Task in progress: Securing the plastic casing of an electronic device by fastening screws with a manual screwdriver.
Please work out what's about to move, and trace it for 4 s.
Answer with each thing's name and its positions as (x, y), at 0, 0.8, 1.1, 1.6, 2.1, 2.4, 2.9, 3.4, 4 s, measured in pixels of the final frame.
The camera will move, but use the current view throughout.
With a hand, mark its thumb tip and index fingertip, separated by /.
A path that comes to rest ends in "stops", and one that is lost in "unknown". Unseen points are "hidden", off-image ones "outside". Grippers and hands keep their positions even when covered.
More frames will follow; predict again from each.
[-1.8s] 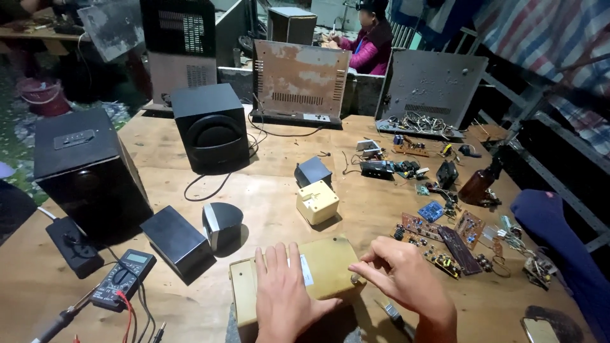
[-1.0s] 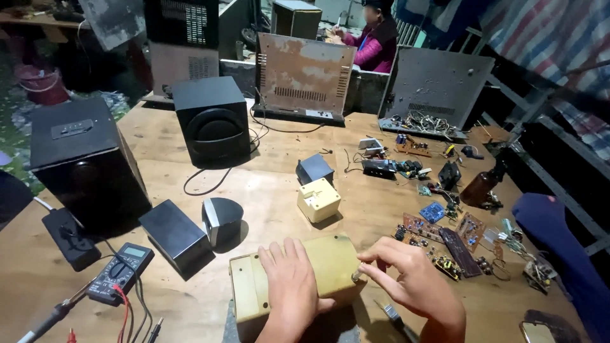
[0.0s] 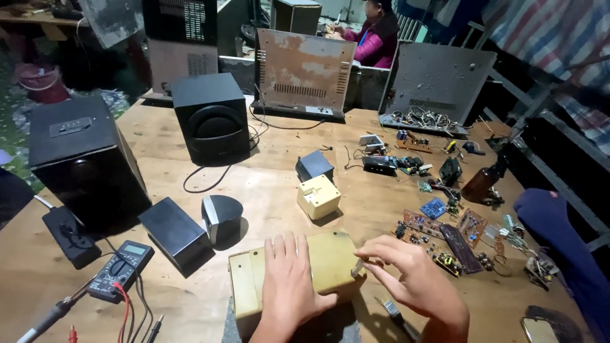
right hand: (364, 268)/(355, 256) (352, 272)/(366, 259) (367, 268)/(357, 259) (356, 265)/(375, 270) (365, 270)/(358, 258) (362, 266)/(367, 266) (353, 268)/(380, 270) (364, 268)/(362, 266) (352, 268)/(384, 269)

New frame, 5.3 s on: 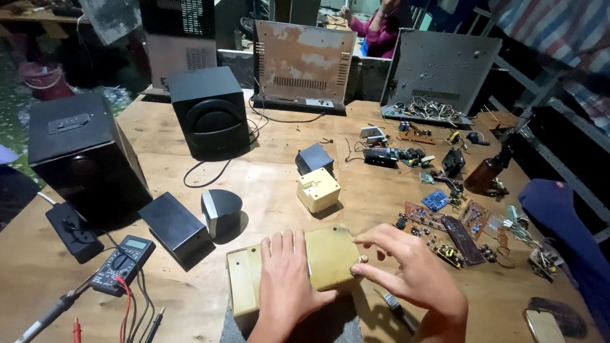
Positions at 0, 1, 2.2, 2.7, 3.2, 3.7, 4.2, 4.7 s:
right hand: (355, 269)/(354, 250) (353, 271)/(354, 251) (361, 263)/(363, 259) (351, 261)/(380, 263) (360, 262)/(369, 262) (352, 267)/(367, 257) (355, 262)/(373, 264) (356, 268)/(360, 255)

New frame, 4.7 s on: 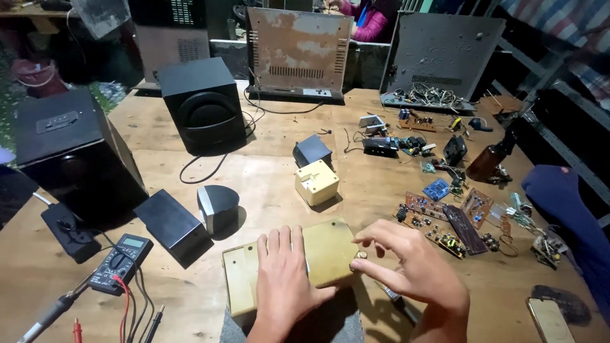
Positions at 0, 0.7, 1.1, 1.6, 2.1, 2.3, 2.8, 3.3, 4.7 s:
right hand: (354, 265)/(357, 251) (350, 262)/(377, 259) (363, 260)/(362, 256) (353, 258)/(378, 261) (360, 261)/(359, 256) (356, 259)/(372, 259) (358, 263)/(359, 254) (354, 257)/(378, 261) (360, 262)/(358, 252)

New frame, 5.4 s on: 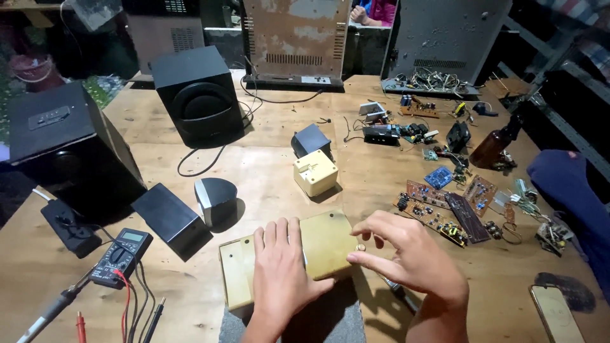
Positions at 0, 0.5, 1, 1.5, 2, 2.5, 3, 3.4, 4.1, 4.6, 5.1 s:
right hand: (350, 259)/(357, 242) (350, 250)/(371, 252) (356, 258)/(353, 242) (351, 251)/(376, 252) (356, 252)/(357, 247) (348, 254)/(370, 251) (354, 252)/(370, 253) (352, 257)/(361, 245) (351, 252)/(377, 253) (357, 253)/(357, 249) (348, 254)/(372, 253)

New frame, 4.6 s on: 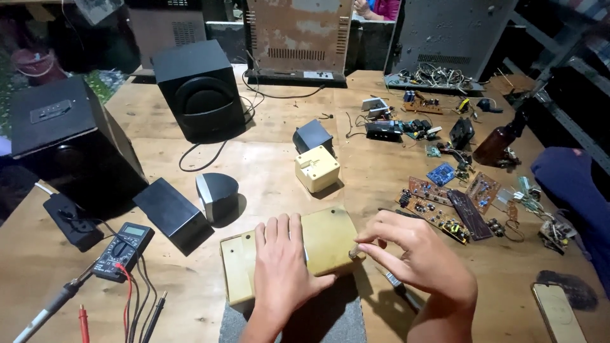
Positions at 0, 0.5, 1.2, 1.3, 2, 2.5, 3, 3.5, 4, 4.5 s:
clear-handled screwdriver: (356, 251) (358, 251) (354, 253) (355, 253) (351, 251) (351, 244) (348, 245) (351, 250) (355, 250) (360, 233)
left hand: (338, 278)/(295, 220) (336, 278)/(295, 220) (340, 283)/(304, 211) (342, 286)/(304, 213) (339, 281)/(301, 209) (351, 273)/(314, 205) (356, 270)/(312, 206) (357, 269)/(317, 207) (288, 303)/(231, 221) (264, 299)/(222, 233)
right hand: (359, 250)/(359, 245) (350, 250)/(374, 250) (353, 250)/(362, 250) (351, 251)/(364, 251) (362, 253)/(351, 242) (356, 244)/(366, 243) (356, 247)/(347, 236) (348, 246)/(365, 246) (354, 250)/(349, 241) (378, 215)/(378, 203)

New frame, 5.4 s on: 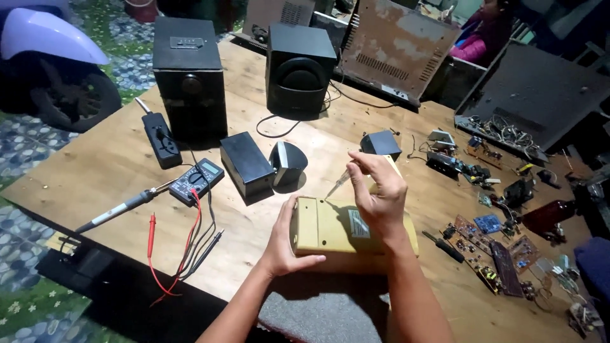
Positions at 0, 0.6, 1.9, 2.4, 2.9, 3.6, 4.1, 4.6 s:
clear-handled screwdriver: (341, 181) (326, 193) stops
right hand: (351, 163)/(349, 151) (325, 180)/(323, 172) (331, 195)/(327, 177) (328, 192)/(328, 180) (330, 192)/(327, 175) (327, 192)/(332, 183) (334, 194)/(328, 182) (332, 195)/(328, 179)

